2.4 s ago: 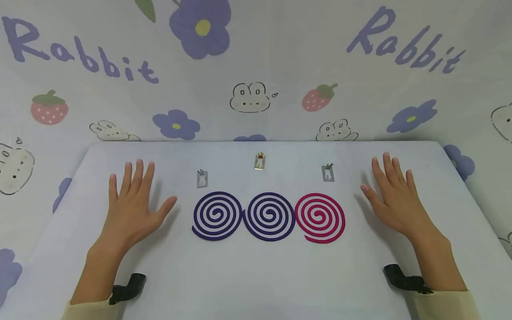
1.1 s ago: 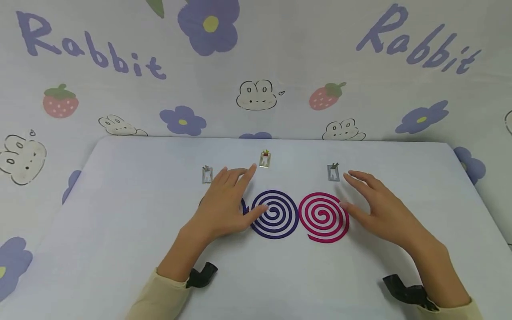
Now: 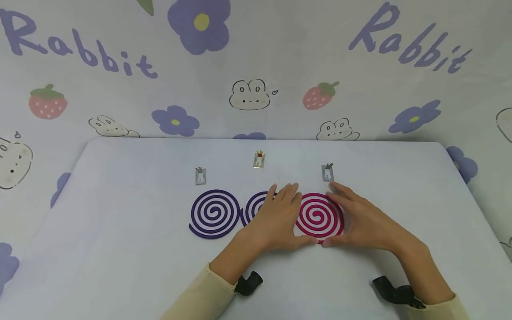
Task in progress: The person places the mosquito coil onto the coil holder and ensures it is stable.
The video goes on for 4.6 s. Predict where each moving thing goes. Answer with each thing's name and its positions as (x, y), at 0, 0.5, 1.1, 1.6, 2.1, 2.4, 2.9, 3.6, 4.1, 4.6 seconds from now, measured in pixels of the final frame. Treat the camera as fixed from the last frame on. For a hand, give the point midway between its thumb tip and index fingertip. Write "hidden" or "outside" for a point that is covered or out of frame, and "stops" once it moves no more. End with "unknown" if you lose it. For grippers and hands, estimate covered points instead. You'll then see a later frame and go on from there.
pink mosquito coil: (318, 218) (319, 218) (319, 218) (319, 218) (319, 215) (319, 215) (321, 209) (323, 182) (330, 162) (334, 157)
left hand: (309, 210) (308, 213) (308, 213) (308, 213) (310, 211) (307, 211) (310, 205) (311, 180) (320, 164) (323, 159)
right hand: (322, 213) (323, 214) (324, 214) (323, 214) (323, 211) (323, 210) (327, 206) (329, 182) (334, 159) (338, 148)

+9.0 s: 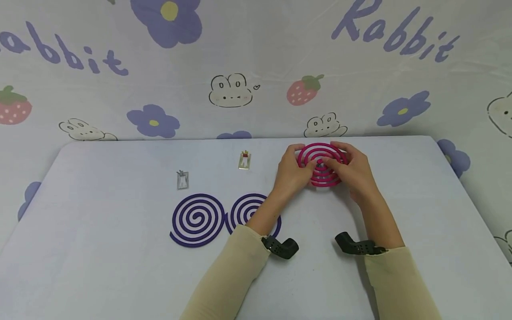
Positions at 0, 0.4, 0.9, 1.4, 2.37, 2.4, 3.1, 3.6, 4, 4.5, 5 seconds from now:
left hand: (309, 154) (308, 153) (309, 154) (309, 154) (309, 153) (309, 153) (309, 153) (304, 152) (294, 153) (271, 166) (254, 188)
right hand: (326, 151) (325, 151) (325, 152) (325, 151) (326, 152) (326, 152) (327, 153) (327, 147) (315, 148) (299, 156) (273, 188)

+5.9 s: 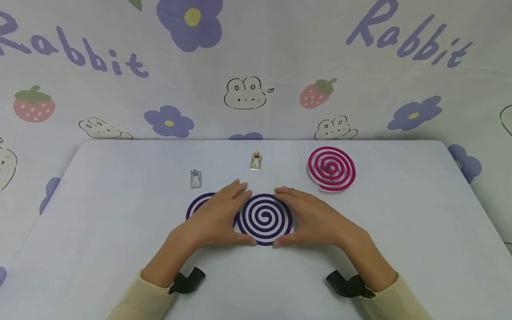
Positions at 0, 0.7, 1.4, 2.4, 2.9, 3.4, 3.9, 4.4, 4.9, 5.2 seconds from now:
purple mosquito coil: (265, 220) (264, 219) (265, 219) (265, 215) (265, 211) (265, 208) (265, 199) (265, 197) (260, 186) (259, 172)
right hand: (277, 212) (277, 213) (276, 213) (276, 210) (277, 208) (278, 204) (278, 198) (278, 196) (274, 186) (273, 172)

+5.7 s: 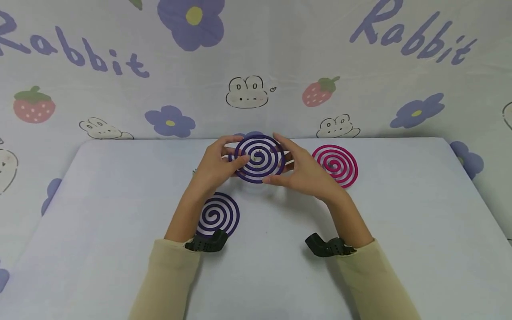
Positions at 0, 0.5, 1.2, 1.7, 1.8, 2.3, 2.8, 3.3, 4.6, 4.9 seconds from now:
purple mosquito coil: (258, 159) (257, 148) (259, 148) (260, 150) stops
left hand: (252, 150) (250, 138) (252, 138) (253, 140) (253, 141) (254, 141) stops
right hand: (271, 158) (269, 139) (270, 137) (270, 140) stops

